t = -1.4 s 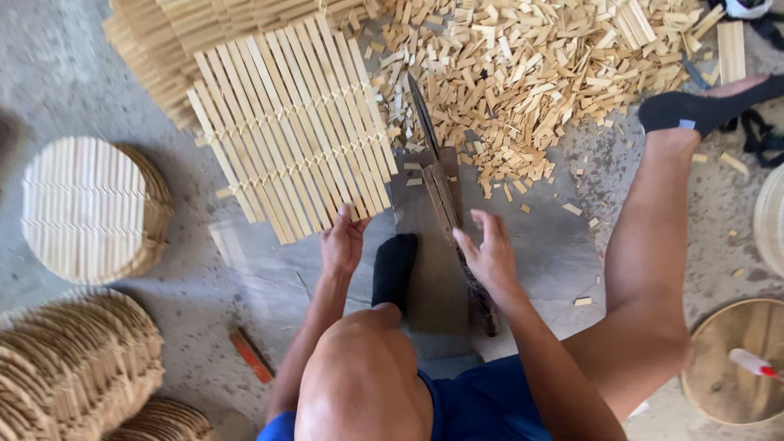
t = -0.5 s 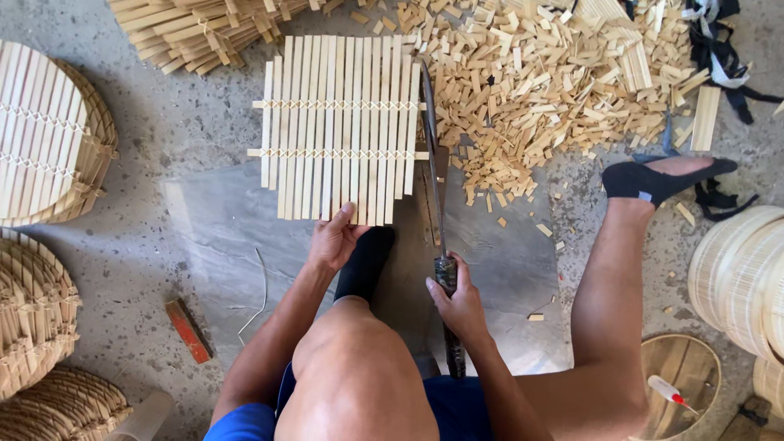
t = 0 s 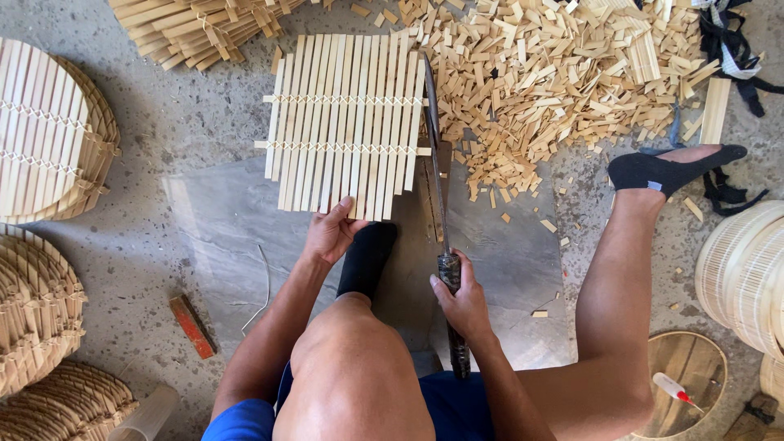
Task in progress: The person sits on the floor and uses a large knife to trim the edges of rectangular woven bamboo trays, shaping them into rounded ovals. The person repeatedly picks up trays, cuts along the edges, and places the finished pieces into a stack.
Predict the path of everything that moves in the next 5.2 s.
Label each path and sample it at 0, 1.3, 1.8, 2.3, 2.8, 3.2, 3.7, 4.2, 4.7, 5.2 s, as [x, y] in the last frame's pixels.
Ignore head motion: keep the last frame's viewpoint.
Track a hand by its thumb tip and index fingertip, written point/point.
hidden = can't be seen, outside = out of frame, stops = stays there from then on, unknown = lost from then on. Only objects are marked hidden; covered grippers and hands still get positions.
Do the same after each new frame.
woven bamboo slat tray: [347, 125] [344, 110] [346, 115] [338, 110] [341, 112] [332, 99] [338, 109] [340, 99] [339, 102] [340, 106]
large knife with dark handle: [443, 220] [448, 221] [445, 218] [443, 218] [444, 220] [433, 220] [442, 209] [433, 206] [443, 208] [443, 205]
left hand: [345, 200]/[352, 193] [341, 199]/[345, 185] [330, 192]/[334, 178] [315, 179]/[321, 164] [309, 165]/[312, 148] [296, 162]/[300, 141] [294, 158]/[300, 140] [328, 217]/[340, 206] [357, 182]/[359, 172] [350, 179]/[356, 172]

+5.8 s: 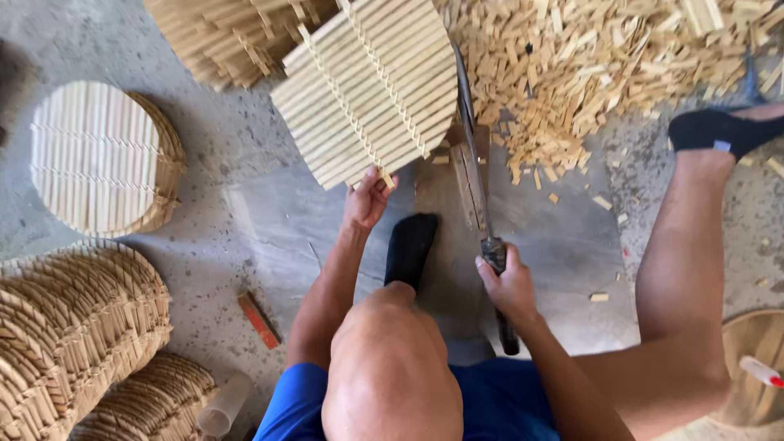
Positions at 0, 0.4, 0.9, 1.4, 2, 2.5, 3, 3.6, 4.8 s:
woven bamboo slat tray: [368, 88] [358, 90] [364, 99] [364, 90] [381, 83] [375, 95] [379, 94] [357, 101] [364, 99]
left hand: [370, 172]/[373, 161] [370, 168]/[372, 159] [367, 176]/[371, 166] [358, 167]/[363, 157] [302, 145]/[290, 131] [305, 147]/[293, 131] [307, 172]/[294, 167] [369, 167]/[369, 155] [351, 164]/[358, 154]

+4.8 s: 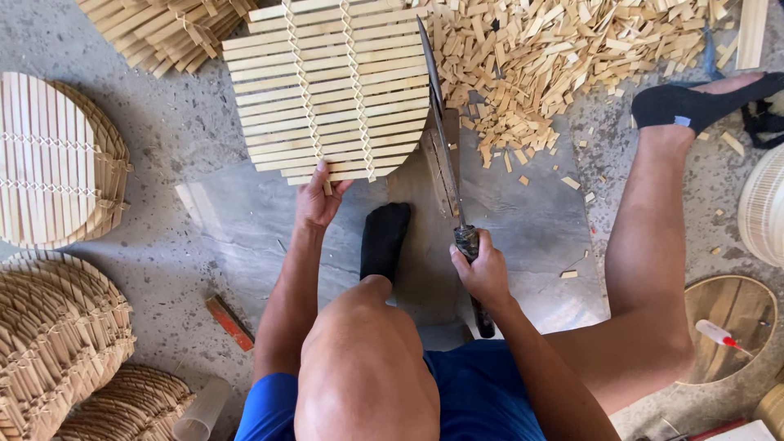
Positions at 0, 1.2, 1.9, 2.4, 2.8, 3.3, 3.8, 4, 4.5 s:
woven bamboo slat tray: [328, 88] [322, 85] [317, 85] [319, 83] [313, 81] [307, 70] [310, 84] [311, 89] [312, 94]
left hand: [319, 161]/[326, 148] [347, 163]/[352, 153] [325, 151]/[332, 140] [316, 159]/[322, 147] [313, 154]/[319, 144] [304, 152]/[309, 134] [301, 148]/[306, 136] [307, 159]/[311, 147] [301, 155]/[306, 141]

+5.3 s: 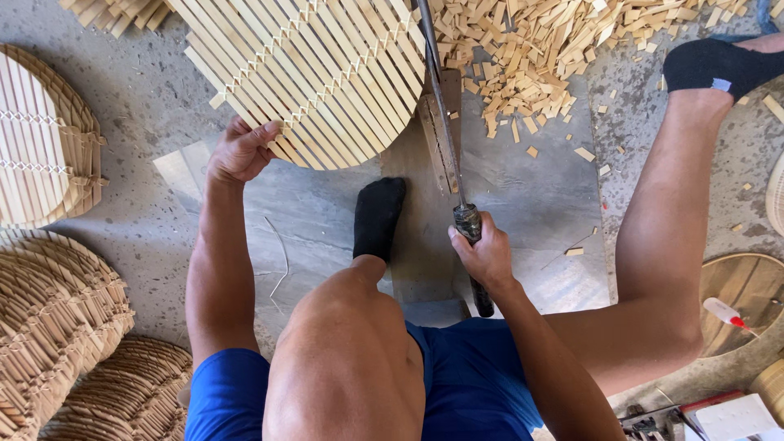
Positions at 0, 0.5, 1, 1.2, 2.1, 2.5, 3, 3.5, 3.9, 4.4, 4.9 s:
woven bamboo slat tray: [304, 58] [299, 52] [292, 56] [316, 72] [270, 37] [311, 48] [317, 53] [311, 53] [326, 66] [321, 35] [327, 46]
large knife with dark handle: [454, 159] [452, 156] [449, 160] [459, 159] [457, 166] [453, 170] [457, 169] [451, 165] [455, 182] [459, 155] [461, 167]
left hand: [273, 128]/[278, 112] [262, 111]/[269, 96] [247, 127]/[255, 114] [252, 135]/[262, 123] [318, 137]/[317, 114] [339, 149]/[345, 130] [341, 151]/[349, 133] [340, 149]/[344, 130] [337, 153]/[336, 129] [327, 140]/[331, 118] [316, 141]/[320, 114]
right hand: [452, 229]/[470, 222] [450, 229]/[466, 222] [448, 224]/[466, 213] [457, 190]/[473, 159] [457, 227]/[481, 204] [449, 236]/[464, 224] [451, 234]/[469, 221] [450, 229]/[467, 217] [453, 234]/[470, 219] [453, 225]/[470, 213] [458, 231]/[475, 218]

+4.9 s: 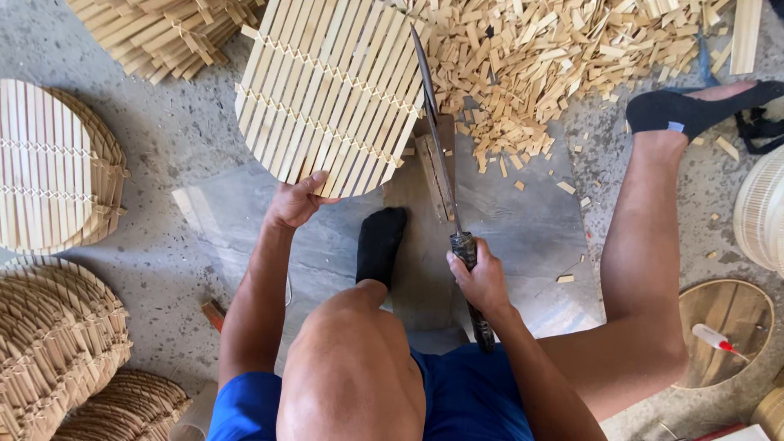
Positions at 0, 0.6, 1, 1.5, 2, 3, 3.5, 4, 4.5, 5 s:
woven bamboo slat tray: [333, 93] [322, 80] [335, 76] [335, 90] [332, 92] [333, 89] [335, 99] [332, 95] [334, 102] [337, 106]
large knife with dark handle: [452, 196] [450, 184] [447, 194] [448, 193] [450, 204] [454, 204] [450, 198] [450, 200] [448, 212] [451, 204]
left hand: [322, 174]/[325, 151] [302, 161]/[308, 141] [309, 160]/[311, 145] [307, 160]/[309, 146] [297, 156]/[303, 145] [320, 165]/[323, 151] [322, 176]/[325, 162] [312, 165]/[317, 149] [303, 168]/[308, 153] [298, 166]/[304, 150]
right hand: [452, 255]/[467, 242] [448, 249]/[464, 236] [443, 253]/[458, 243] [445, 250]/[460, 240] [446, 250]/[462, 241] [448, 262]/[460, 259] [448, 258]/[461, 256] [447, 251]/[461, 247] [446, 264]/[460, 260] [448, 259]/[466, 258]

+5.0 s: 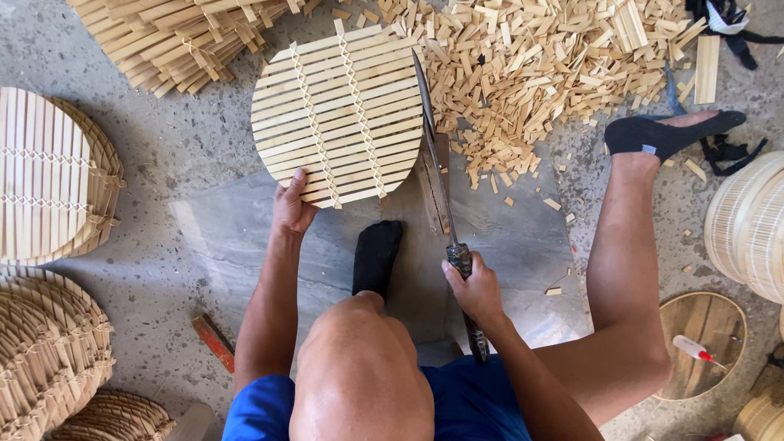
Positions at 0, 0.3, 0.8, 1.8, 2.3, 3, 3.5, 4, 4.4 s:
woven bamboo slat tray: [338, 116] [333, 109] [330, 118] [332, 117] [329, 74] [342, 123] [338, 119] [336, 118] [337, 106]
large knife with dark handle: [447, 211] [448, 209] [443, 223] [445, 213] [455, 182] [450, 208] [450, 205] [450, 208] [450, 213]
left hand: [299, 173]/[304, 158] [293, 165]/[297, 150] [266, 161]/[279, 152] [340, 184]/[341, 168] [331, 156]/[334, 139] [336, 184]/[337, 165] [326, 181]/[327, 164] [322, 178]/[323, 156] [312, 170]/[315, 147]
right hand: [445, 264]/[462, 263] [446, 263]/[461, 261] [440, 265]/[454, 258] [443, 265]/[458, 263] [446, 249]/[461, 246] [450, 262]/[466, 262] [449, 262]/[466, 263] [446, 262]/[460, 261] [446, 262]/[460, 260]

